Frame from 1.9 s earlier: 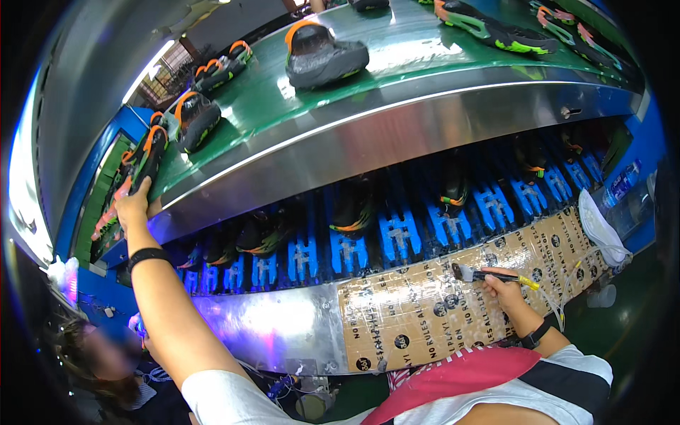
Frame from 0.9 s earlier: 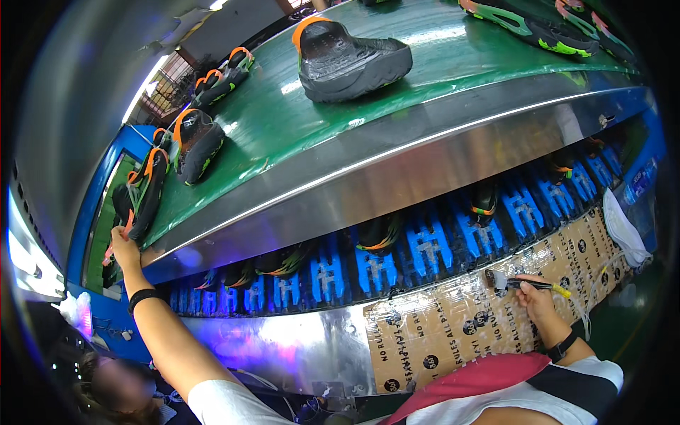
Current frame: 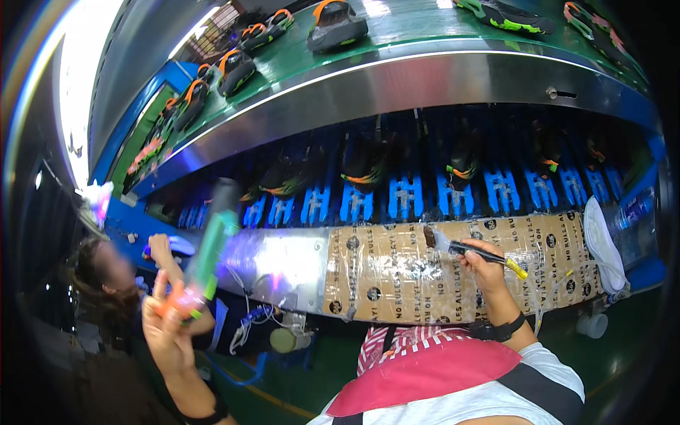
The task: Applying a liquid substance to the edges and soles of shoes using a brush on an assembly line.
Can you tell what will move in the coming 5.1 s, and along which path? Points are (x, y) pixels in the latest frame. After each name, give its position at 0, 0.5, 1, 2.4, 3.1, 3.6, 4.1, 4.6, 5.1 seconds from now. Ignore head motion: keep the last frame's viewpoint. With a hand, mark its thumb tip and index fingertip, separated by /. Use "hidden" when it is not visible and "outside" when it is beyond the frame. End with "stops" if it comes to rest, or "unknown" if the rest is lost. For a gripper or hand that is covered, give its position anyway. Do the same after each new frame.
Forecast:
black glue brush with yellow tape and tube: (473, 251) (485, 271) (469, 290) (385, 336) (382, 350) (384, 353) (393, 354) (391, 360) (398, 362)
black shoe sole with orange and green trim: (209, 250) (364, 300) (362, 302) (361, 304) (330, 302) (309, 306) (327, 294) (377, 300) (385, 314)
left hand: (174, 307)/(165, 303) (372, 343)/(359, 348) (348, 315)/(374, 308) (352, 317)/(378, 307) (323, 314)/(355, 298) (301, 319)/(334, 296) (307, 311)/(339, 293) (338, 310)/(359, 302) (355, 314)/(370, 313)
right hand: (467, 253)/(462, 242) (482, 274)/(476, 260) (462, 293)/(457, 279) (371, 334)/(368, 325) (367, 353)/(360, 344) (371, 367)/(360, 356) (378, 366)/(365, 358) (379, 364)/(366, 360) (385, 368)/(372, 367)

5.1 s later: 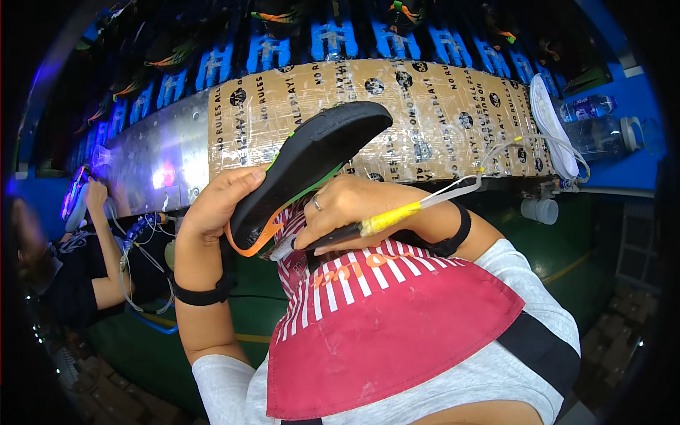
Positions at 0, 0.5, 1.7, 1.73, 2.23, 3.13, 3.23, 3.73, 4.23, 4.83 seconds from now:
black glue brush with yellow tape and tube: (338, 235) (331, 224) (337, 134) (334, 131) (310, 147) (300, 160) (310, 142) (301, 151) (291, 201) (309, 215)
black shoe sole with orange and green trim: (303, 170) (303, 166) (264, 160) (266, 158) (279, 164) (260, 150) (264, 154) (262, 153) (220, 128) (175, 152)
left hand: (260, 172)/(281, 172) (256, 168)/(279, 172) (234, 188)/(274, 152) (235, 189)/(276, 153) (245, 190)/(280, 162) (227, 191)/(256, 153) (232, 193)/(267, 151) (226, 194)/(261, 148) (215, 175)/(254, 130) (173, 219)/(200, 133)
right hand: (321, 249)/(302, 249) (314, 243)/(297, 235) (302, 136)/(298, 120) (299, 127)/(298, 112) (274, 152)/(274, 135) (269, 169)/(265, 149) (281, 140)/(281, 114) (269, 157)/(270, 141) (266, 212)/(258, 190) (284, 235)/(266, 216)

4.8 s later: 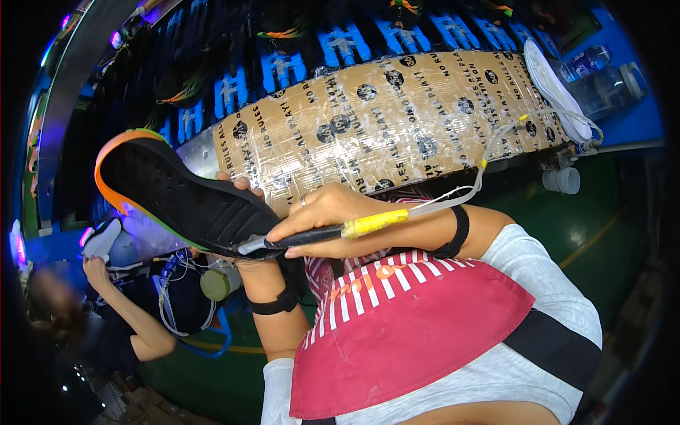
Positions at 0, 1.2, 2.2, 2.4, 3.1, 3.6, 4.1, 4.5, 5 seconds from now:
black glue brush with yellow tape and tube: (317, 235) (353, 249) (347, 170) (352, 157) (359, 155) (361, 139) (344, 106) (352, 91) (336, 74)
black shoe sole with orange and green trim: (186, 198) (309, 199) (294, 206) (296, 201) (224, 184) (116, 210) hidden hidden (50, 83)
left hand: (196, 256)/(205, 176) (266, 188)/(286, 173) (256, 205)/(286, 196) (261, 206)/(289, 193) (197, 250)/(191, 226) (111, 299)/(99, 277) unknown
right hand: (296, 257)/(277, 242) (338, 258)/(319, 258) (321, 198)/(313, 185) (325, 172)/(320, 160) (336, 166)/(327, 146) (340, 150)/(332, 132) (321, 118)/(314, 103) (328, 101)/(323, 87) (314, 85)/(312, 74)

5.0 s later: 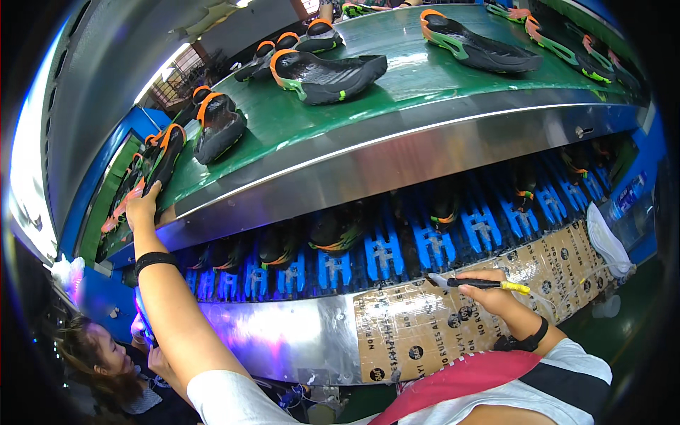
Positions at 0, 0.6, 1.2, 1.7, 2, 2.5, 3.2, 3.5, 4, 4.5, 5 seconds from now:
black glue brush with yellow tape and tube: (476, 283) (460, 276) (455, 274) (485, 288) (492, 302) (509, 319) (512, 339) (498, 371) (439, 413) (442, 417) (447, 408)
black shoe sole with orange and green trim: (122, 207) (122, 207) (129, 191) (114, 252) (249, 388) (401, 356) (410, 355) (409, 362) (404, 354) (390, 359) (375, 361)
left hand: (160, 184)/(141, 201) (131, 206)/(119, 199) (126, 201)/(124, 205) (95, 307)/(94, 308) outside (412, 399)/(401, 403) (391, 373)/(420, 353) (393, 372)/(427, 355) (405, 376)/(427, 359) (392, 383)/(414, 363) (373, 383)/(403, 361)
right hand: (461, 290)/(458, 278) (443, 285)/(440, 273) (439, 281)/(436, 269) (469, 296)/(466, 280) (480, 311)/(475, 294) (497, 326)/(493, 311) (497, 346)/(495, 332) (477, 378)/(477, 368) (432, 405)/(428, 396) (434, 412)/(427, 405) (435, 413)/(433, 405)

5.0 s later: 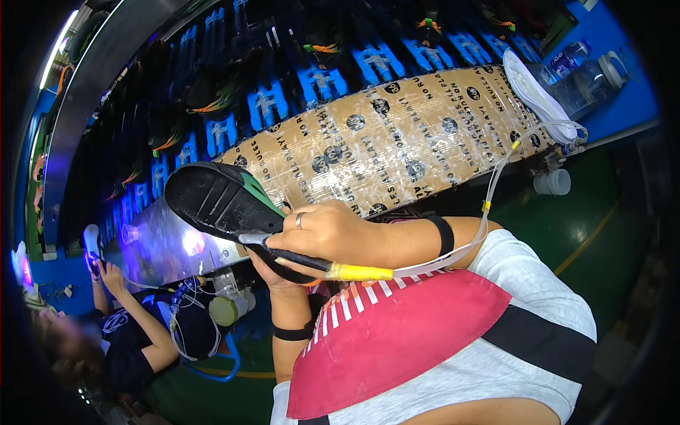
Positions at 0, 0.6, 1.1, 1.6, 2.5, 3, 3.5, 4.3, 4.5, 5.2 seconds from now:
black glue brush with yellow tape and tube: (303, 259) (315, 267) (320, 255) (335, 272) (333, 264) (340, 203) (342, 186) (300, 186) (313, 190) (287, 218)
black shoe sole with orange and green trim: (236, 212) (209, 227) (199, 219) (249, 205) (303, 211) (199, 212) (269, 222) (294, 209) (283, 211) (281, 208)
left hand: (242, 241)/(272, 211) (209, 248)/(229, 208) (205, 261)/(236, 212) (224, 239)/(243, 207) (269, 219)/(286, 207) (192, 240)/(199, 206) (241, 250)/(274, 216) (263, 241)/(298, 210) (260, 246)/(292, 212) (261, 248)/(276, 215)
right hand: (289, 265)/(280, 253) (300, 283)/(283, 272) (308, 281)/(290, 272) (323, 288)/(302, 287) (321, 276)/(306, 277) (323, 227)/(305, 208) (320, 202)/(309, 185) (280, 186)/(281, 173) (283, 193)/(278, 177) (278, 215)/(275, 200)

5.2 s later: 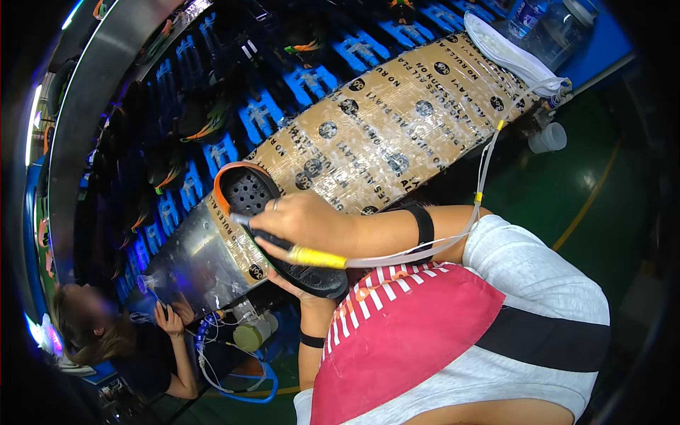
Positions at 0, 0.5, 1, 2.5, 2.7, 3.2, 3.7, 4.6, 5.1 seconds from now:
black glue brush with yellow tape and tube: (276, 241) (284, 274) (302, 270) (340, 289) (341, 287) (343, 283) (317, 216) (326, 165) (327, 162)
black shoe sole with orange and green trim: (276, 229) (246, 233) (211, 256) (289, 236) (294, 242) (286, 259) (287, 249) (246, 246) (199, 266)
left hand: (264, 273)/(273, 238) (253, 274)/(272, 229) (223, 292)/(231, 232) (239, 253)/(266, 230) (254, 245)/(275, 235) (254, 256)/(274, 248) (251, 263)/(277, 243) (219, 303)/(225, 274) (195, 314)/(173, 313)
right hand: (267, 239)/(261, 225) (275, 281)/(265, 271) (287, 289)/(271, 280) (329, 290)/(310, 297) (331, 287)/(310, 294) (329, 286)/(314, 290) (303, 239)/(297, 229) (312, 178)/(302, 162) (311, 176)/(303, 160)

